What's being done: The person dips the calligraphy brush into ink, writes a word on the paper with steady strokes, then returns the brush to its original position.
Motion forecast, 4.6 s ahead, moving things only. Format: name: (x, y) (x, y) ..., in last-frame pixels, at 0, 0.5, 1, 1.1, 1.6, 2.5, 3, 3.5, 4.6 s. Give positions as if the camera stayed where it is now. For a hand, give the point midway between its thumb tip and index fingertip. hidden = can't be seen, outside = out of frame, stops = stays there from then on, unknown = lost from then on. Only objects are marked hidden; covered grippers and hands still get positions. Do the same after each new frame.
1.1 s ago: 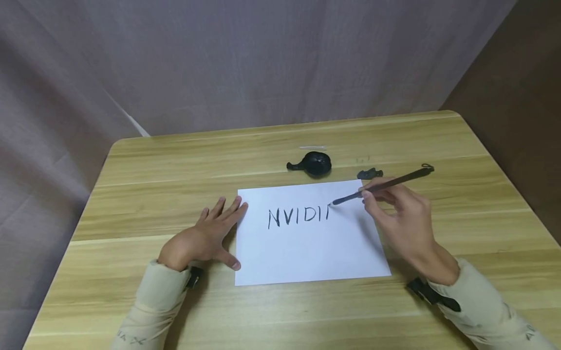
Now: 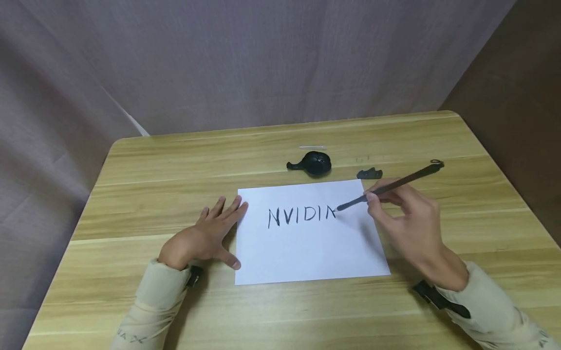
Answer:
dark calligraphy brush: (388, 188) (387, 184) (384, 185) (384, 185) (384, 185) (409, 182) (408, 198) (390, 201) hidden
right hand: (379, 192) (378, 191) (375, 191) (375, 191) (377, 191) (392, 185) (395, 192) (396, 197) unknown

